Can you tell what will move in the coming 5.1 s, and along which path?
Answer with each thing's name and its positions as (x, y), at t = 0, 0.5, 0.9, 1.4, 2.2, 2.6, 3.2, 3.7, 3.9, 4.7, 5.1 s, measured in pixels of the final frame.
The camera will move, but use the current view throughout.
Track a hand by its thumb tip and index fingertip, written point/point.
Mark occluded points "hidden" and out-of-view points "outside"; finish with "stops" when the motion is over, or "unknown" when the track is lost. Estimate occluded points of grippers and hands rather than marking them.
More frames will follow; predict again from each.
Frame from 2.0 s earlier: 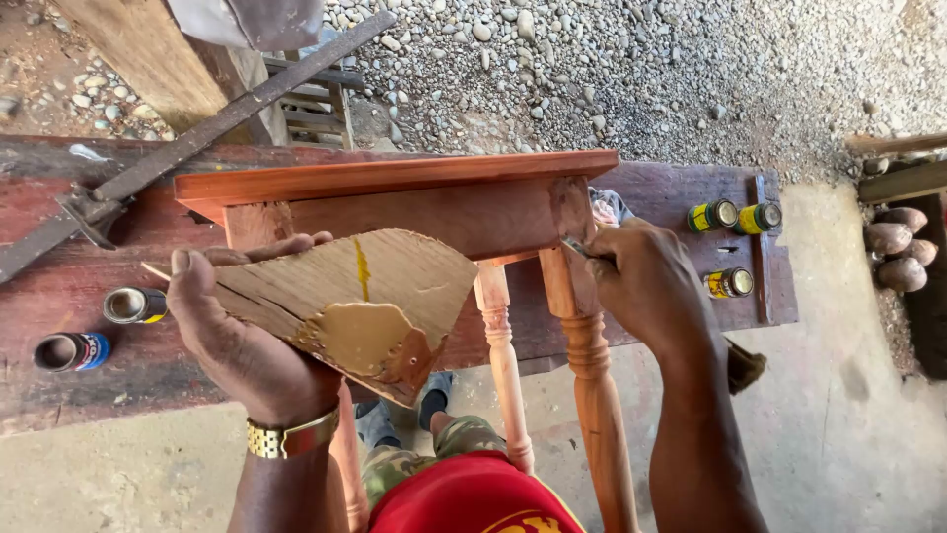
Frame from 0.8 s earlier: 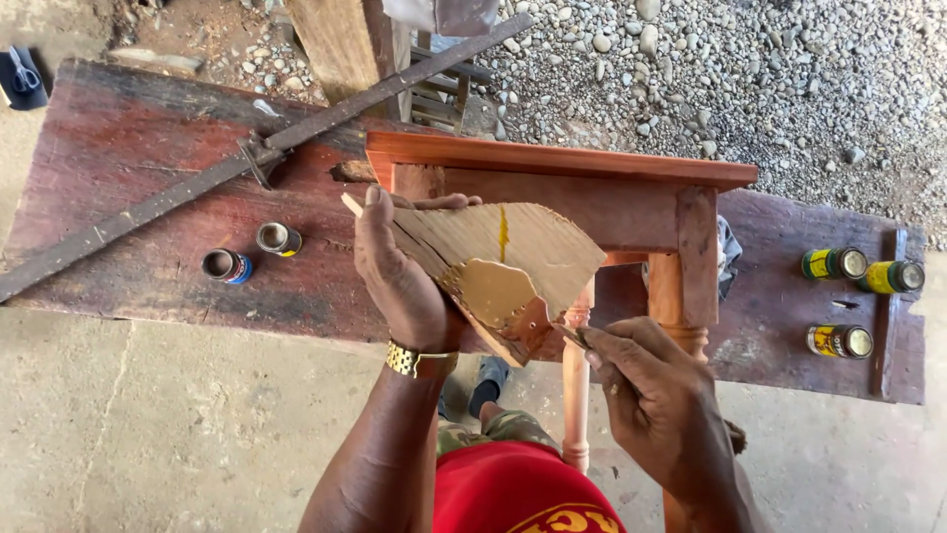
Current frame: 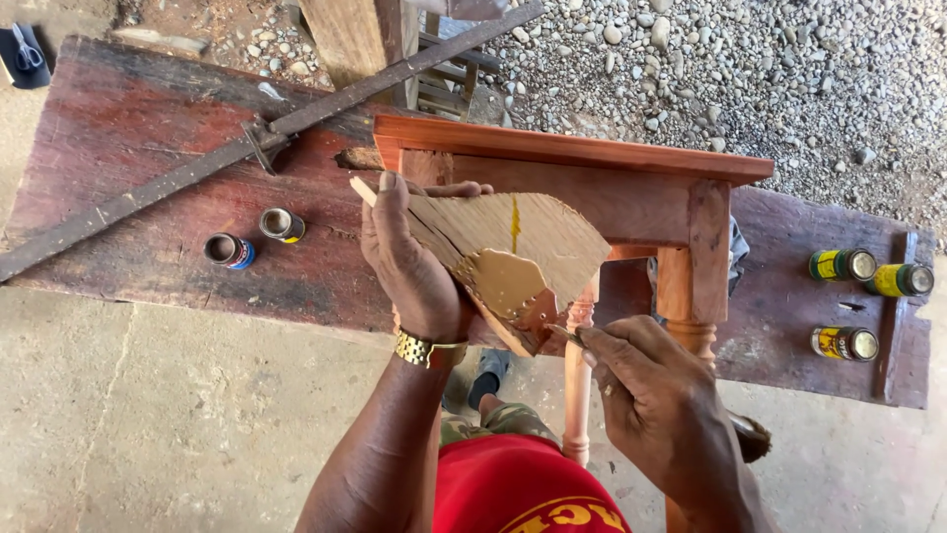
wooden scrap palette with filler: (503, 261) (484, 270) stops
narrow chisel with dark handle: (574, 339) (683, 316) (720, 268) (716, 268) (706, 259) (715, 262) (708, 268) (710, 263) (707, 271) (707, 279) (712, 265)
left hand: (381, 176)/(412, 185) (360, 211)/(389, 214) (358, 215)/(390, 211) (366, 212)/(400, 203) (365, 214)/(406, 206) (365, 212)/(399, 202) (365, 214)/(409, 205) (363, 213)/(407, 206) (364, 213)/(406, 205) (365, 210)/(403, 203) (369, 208)/(396, 195)
right hand: (600, 366)/(586, 331) (680, 324)/(670, 302) (714, 270)/(714, 252) (713, 273)/(714, 255) (711, 269)/(706, 256) (726, 273)/(722, 268) (711, 277)/(709, 266) (720, 275)/(716, 262) (710, 281)/(711, 274) (706, 288)/(711, 279) (720, 273)/(721, 272)

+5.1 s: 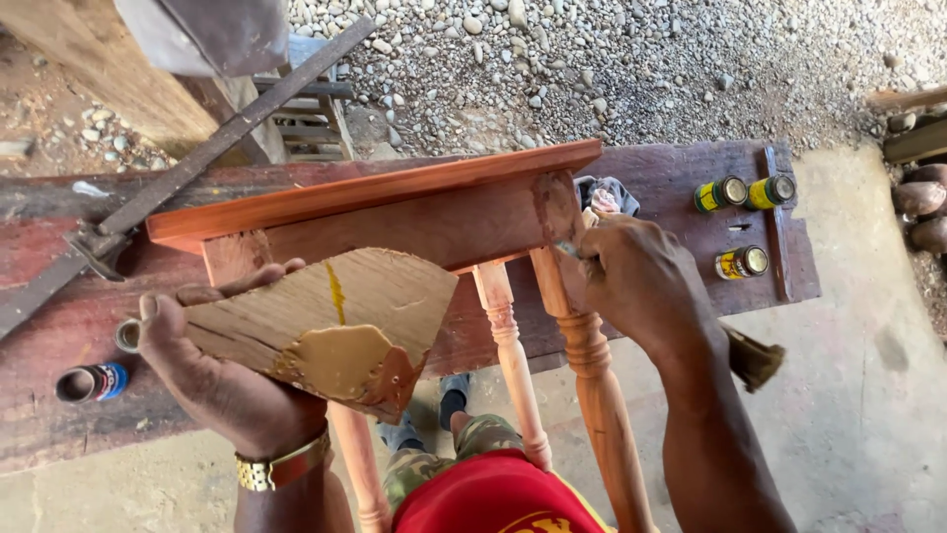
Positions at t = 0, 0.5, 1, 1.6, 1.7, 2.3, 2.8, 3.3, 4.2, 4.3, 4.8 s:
narrow chisel with dark handle: (574, 252) (566, 240) (572, 223) (434, 371) (442, 374) (461, 372) (451, 379) (523, 352) (592, 250) (591, 251) (587, 258)
left hand: (153, 308)/(201, 276) (158, 295)/(213, 279) (166, 292)/(224, 273) (149, 272)/(221, 255) (147, 271)/(218, 254) (151, 281)/(213, 267) (158, 277)/(220, 270) (149, 316)/(205, 301) (157, 319)/(217, 293) (156, 319)/(213, 290) (160, 319)/(222, 290)
right hand: (582, 259)/(584, 256) (567, 239)/(568, 235) (564, 230)/(582, 234) (446, 389)/(444, 372) (454, 390)/(452, 373) (492, 388)/(470, 365) (482, 394)/(459, 372) (531, 363)/(521, 360) (585, 256)/(586, 250) (583, 258)/(584, 249) (584, 266)/(584, 247)

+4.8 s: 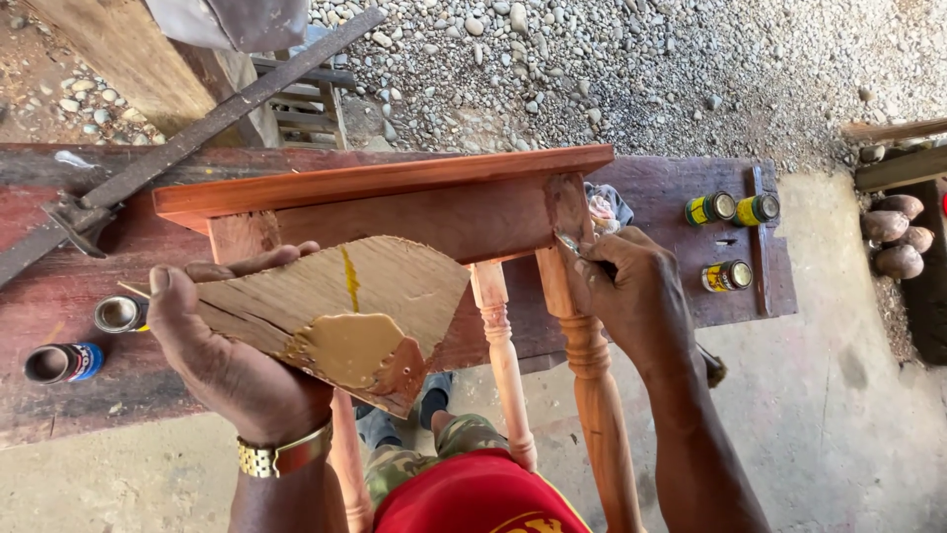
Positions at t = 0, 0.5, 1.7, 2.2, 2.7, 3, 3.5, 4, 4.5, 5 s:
wooden scrap palette with filler: (346, 309) (346, 311) (350, 310) (349, 309) (348, 309) (355, 305) (365, 302) (356, 297) (351, 305) (364, 308)
narrow chisel with dark handle: (586, 258) (577, 244) (580, 262) (581, 237) (580, 249) (567, 280) (458, 360) (497, 399) (558, 335) (595, 223)
left hand: (159, 282)/(223, 260) (160, 287)/(228, 264) (161, 282)/(224, 263) (165, 279)/(212, 256) (163, 281)/(214, 260) (178, 265)/(238, 256) (180, 252)/(243, 242) (162, 249)/(257, 232) (167, 276)/(202, 258) (181, 279)/(242, 258)
right hand: (583, 265)/(584, 247) (581, 254)/(583, 244) (595, 275)/(592, 266) (595, 247)/(593, 246) (598, 257)/(587, 251) (579, 296)/(581, 284) (460, 374)/(471, 366) (489, 368)/(483, 362) (547, 334)/(542, 323) (598, 233)/(604, 232)

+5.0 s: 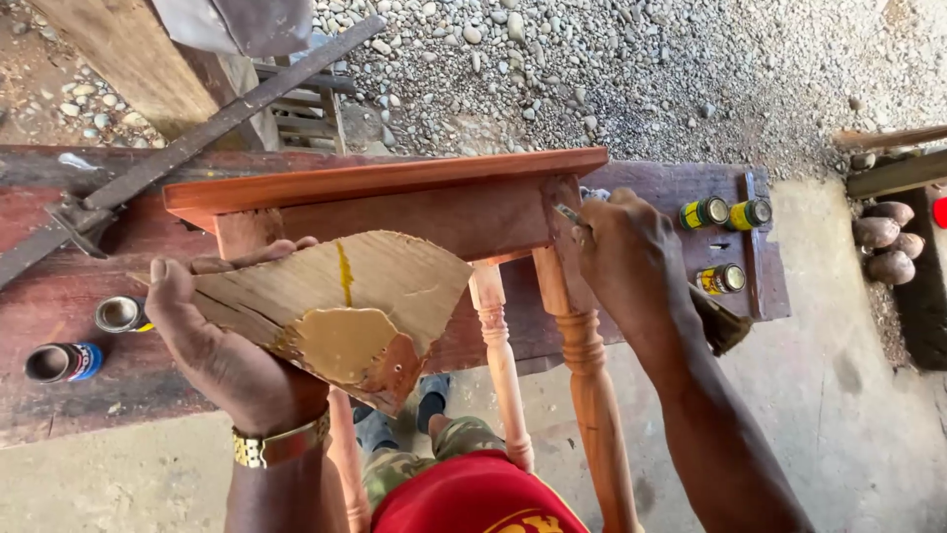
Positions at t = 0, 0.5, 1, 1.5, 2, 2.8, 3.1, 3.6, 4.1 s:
narrow chisel with dark handle: (579, 221) (568, 235) (577, 250) (578, 260) (576, 236) (566, 212) (566, 246) (437, 363) (462, 346)
left hand: (154, 271)/(219, 253) (156, 270)/(210, 255) (157, 270)/(209, 258) (159, 267)/(204, 255) (162, 270)/(210, 255) (160, 277)/(213, 261) (160, 263)/(211, 255) (160, 239)/(239, 228) (164, 236)/(236, 230)
right hand: (581, 231)/(587, 230) (585, 246)/(576, 240) (597, 259)/(582, 252) (594, 269)/(570, 246) (597, 245)/(584, 250) (576, 221)/(580, 224) (596, 260)/(584, 254) (446, 382)/(452, 368) (489, 365)/(475, 335)

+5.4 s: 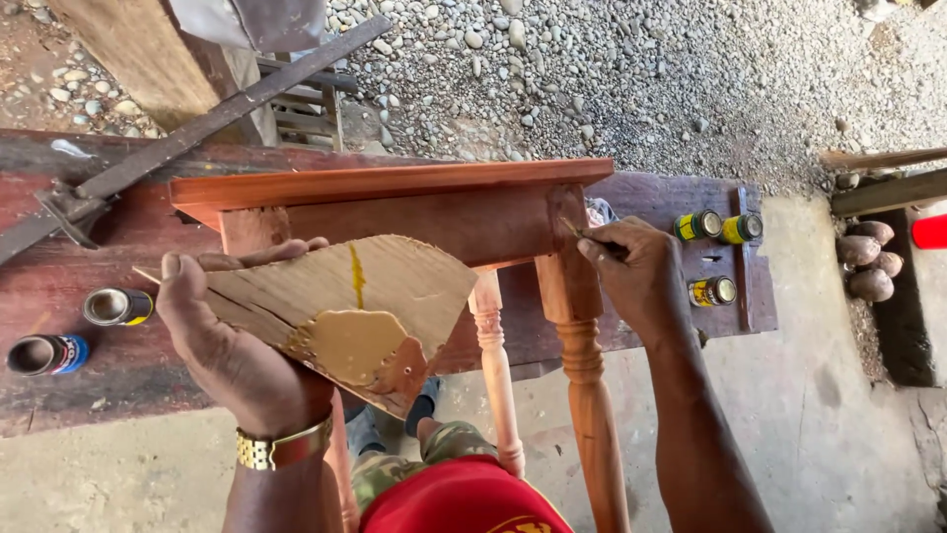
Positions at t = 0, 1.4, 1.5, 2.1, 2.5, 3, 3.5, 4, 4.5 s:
wooden scrap palette with filler: (352, 308) (359, 307) (358, 307) (356, 302) (372, 299) (375, 297) (365, 299) (373, 305) (375, 305)
narrow chisel with dark handle: (589, 240) (575, 234) (577, 239) (585, 256) (484, 359) (480, 371) (491, 388) (602, 218) (589, 213)
left hand: (167, 265)/(214, 252) (174, 261)/(227, 255) (176, 260)/(231, 257) (172, 256)/(226, 251) (190, 236)/(255, 229) (191, 236)/(259, 229) (178, 260)/(219, 236) (195, 262)/(242, 248) (192, 261)/(248, 253)
right hand: (585, 245)/(587, 235) (580, 243)/(585, 237) (574, 249)/(585, 241) (598, 264)/(591, 258) (479, 377)/(495, 364) (475, 392)/(480, 379) (497, 386)/(492, 391) (606, 226)/(610, 228) (605, 219)/(598, 218)

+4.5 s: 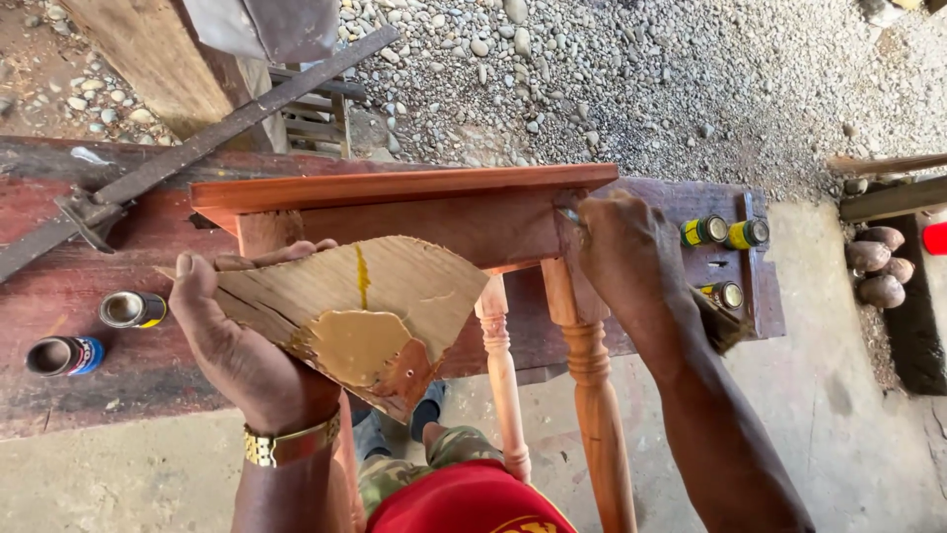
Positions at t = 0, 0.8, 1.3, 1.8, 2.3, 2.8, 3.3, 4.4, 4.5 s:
wooden scrap palette with filler: (361, 309) (361, 312) (358, 311) (358, 312) (290, 306) outside outside outside outside
narrow chisel with dark handle: (576, 219) (574, 222) (575, 223) (576, 233) (602, 313) (598, 409) (594, 495) outside outside
left hand: (178, 265)/(235, 258) (178, 272)/(224, 256) (172, 270)/(222, 255) (177, 269)/(227, 255) (75, 296)/(126, 289) outside outside outside outside
right hand: (592, 225)/(585, 224) (585, 232)/(572, 224) (584, 234)/(581, 232) (588, 243)/(581, 239) (605, 325)/(613, 317) (701, 410)/(684, 415) (614, 508)/(578, 504) outside/(518, 530) outside

